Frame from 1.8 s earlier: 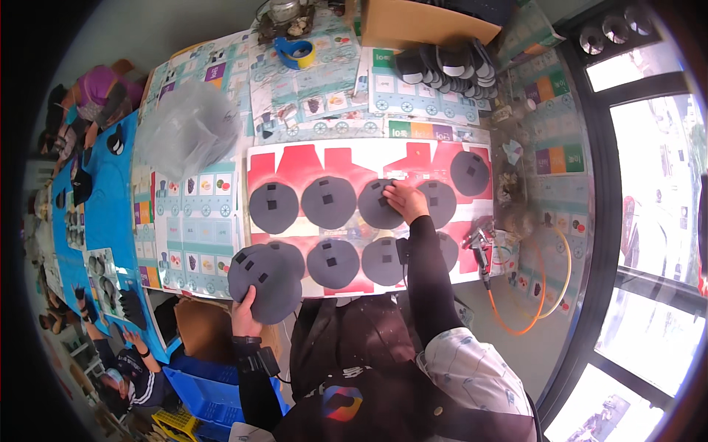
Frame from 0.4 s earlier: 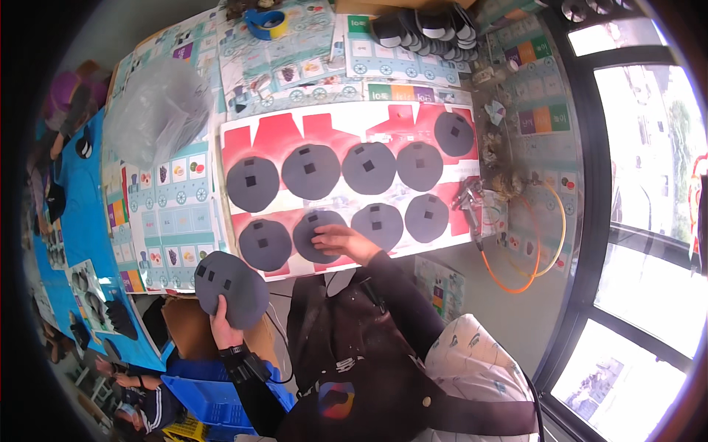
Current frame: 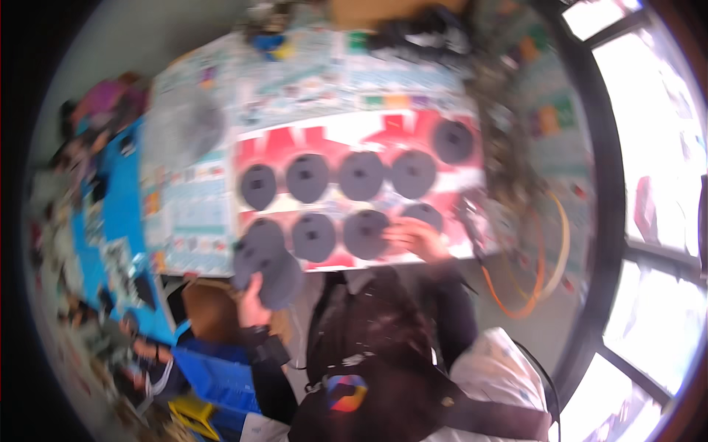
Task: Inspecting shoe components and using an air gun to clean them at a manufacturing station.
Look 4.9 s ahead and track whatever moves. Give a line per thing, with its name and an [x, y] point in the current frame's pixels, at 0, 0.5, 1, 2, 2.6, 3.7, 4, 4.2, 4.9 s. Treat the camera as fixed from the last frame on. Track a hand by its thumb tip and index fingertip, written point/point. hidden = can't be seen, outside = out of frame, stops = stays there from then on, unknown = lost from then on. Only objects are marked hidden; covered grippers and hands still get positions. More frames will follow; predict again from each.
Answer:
stack of dark gray fabric discs: [267, 273] [180, 160] [217, 114] stops
air spray gun with hoses: [470, 217] [470, 217] [470, 217] [477, 211] [338, 257] [306, 245] [391, 266] [326, 303] [287, 239]
left hand: [256, 271]/[261, 259] [163, 173]/[169, 161] [215, 163]/[202, 158] [324, 259]/[323, 250] outside [226, 316]/[231, 307] [222, 301]/[227, 291] [220, 303]/[223, 290] [236, 329]/[238, 320]
right hand: [411, 223]/[395, 219] [462, 205]/[458, 200] [492, 272]/[490, 270] [480, 230]/[487, 209] [358, 271]/[347, 251] [310, 255]/[314, 242] [389, 275]/[393, 263] [327, 302]/[330, 286] [288, 243]/[290, 235]

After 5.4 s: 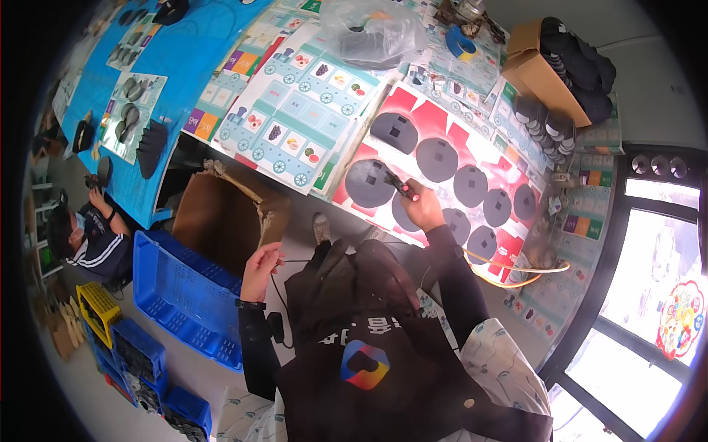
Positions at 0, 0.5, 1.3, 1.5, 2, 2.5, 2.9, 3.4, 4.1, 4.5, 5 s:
air spray gun with hoses: [402, 187] [416, 205] [393, 199] [390, 202] [409, 205] [444, 219] [439, 216] [439, 225] [445, 241] [443, 233] [453, 236]
left hand: [275, 251]/[280, 242] [277, 243]/[282, 236] [276, 253]/[280, 244] [277, 254]/[281, 246] [282, 250]/[287, 242] [286, 241]/[293, 236] [296, 235]/[302, 229] unknown
right hand: [405, 195]/[406, 190] [417, 210]/[419, 206] [395, 209]/[393, 202] [396, 206]/[394, 198] [410, 211]/[408, 205] [444, 224]/[447, 222] [441, 222]/[441, 217] [444, 231]/[441, 225] [451, 246]/[451, 240] [444, 240]/[445, 234] [453, 242]/[454, 234]

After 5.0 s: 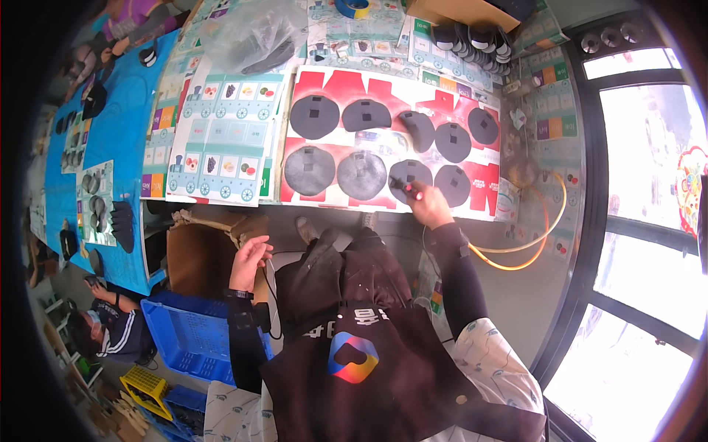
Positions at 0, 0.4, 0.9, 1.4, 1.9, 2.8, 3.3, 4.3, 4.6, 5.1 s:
air spray gun with hoses: [407, 189] [436, 187] [437, 185] [454, 197] [438, 200] [447, 201] [476, 202] [476, 203] [483, 207] [479, 212]
left hand: [263, 245]/[267, 237] [292, 247]/[295, 239] [308, 249]/[311, 242] [303, 248]/[306, 240] [303, 254]/[306, 246] [307, 253]/[310, 245] [312, 248]/[316, 241] [329, 240]/[333, 233] [331, 239]/[334, 231] unknown
right hand: [408, 195]/[408, 187] [439, 194]/[438, 188] [440, 189]/[438, 185] [456, 201]/[455, 199] [441, 203]/[440, 195] [454, 205]/[449, 198] [474, 207]/[475, 197] [478, 207]/[477, 200] [487, 210]/[486, 202] [485, 216]/[482, 211]

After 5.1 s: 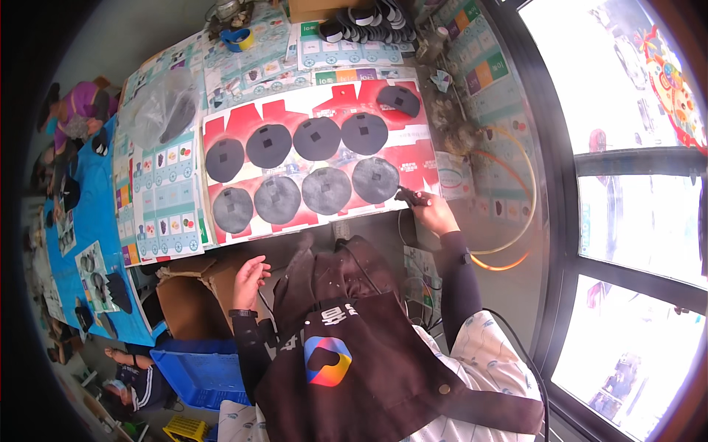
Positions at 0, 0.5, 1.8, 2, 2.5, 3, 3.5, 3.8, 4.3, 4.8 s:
air spray gun with hoses: [412, 198] [400, 196] [403, 145] [390, 142] [378, 131] [396, 126] [390, 135] [380, 136] [399, 139] [399, 145]
right hand: [418, 202]/[416, 195] [408, 204]/[407, 199] [404, 153]/[406, 148] [392, 140]/[394, 139] [386, 129]/[385, 127] [401, 132]/[400, 129] [394, 139]/[393, 138] [387, 139]/[388, 138] [398, 144]/[397, 143] [401, 146]/[403, 146]

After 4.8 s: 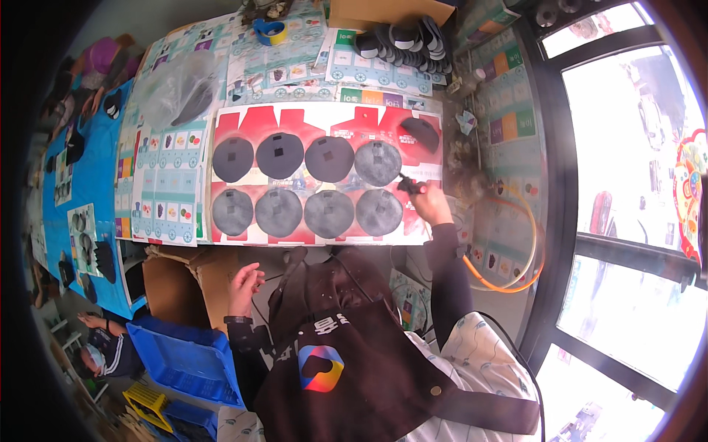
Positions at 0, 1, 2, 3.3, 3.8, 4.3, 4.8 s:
air spray gun with hoses: [410, 186] [361, 165] [350, 169] [303, 151] [301, 141] [291, 156] [312, 144]
left hand: [254, 269]/[258, 262] [229, 273]/[233, 267] [235, 275]/[239, 268] [232, 275]/[236, 268] [227, 290]/[230, 284] [226, 285]/[230, 279] [229, 282]/[233, 277]
right hand: [413, 188]/[414, 186] [363, 169]/[365, 164] [357, 173]/[357, 170] [305, 162]/[308, 155] [299, 147]/[305, 143] [293, 156]/[297, 151] [316, 152]/[316, 144]

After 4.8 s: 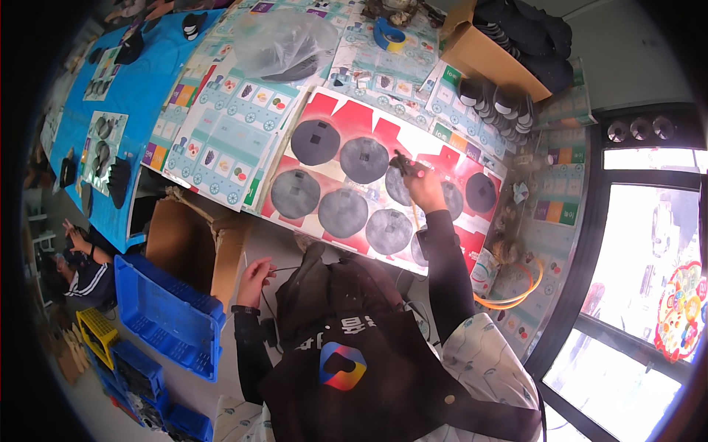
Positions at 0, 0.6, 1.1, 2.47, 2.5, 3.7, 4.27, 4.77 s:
air spray gun with hoses: [405, 166] [395, 170] [406, 168] [344, 139] [343, 138] [335, 151] [348, 145] [361, 148]
left hand: [266, 262]/[270, 257] [265, 264]/[270, 259] [263, 268]/[268, 263] [252, 275]/[256, 269] stops
right hand: [408, 175]/[407, 166] [394, 179]/[394, 173] [409, 174]/[408, 169] [350, 141]/[350, 135] [348, 141]/[348, 135] [340, 151]/[341, 147] [356, 149]/[354, 142] [366, 154]/[366, 146]

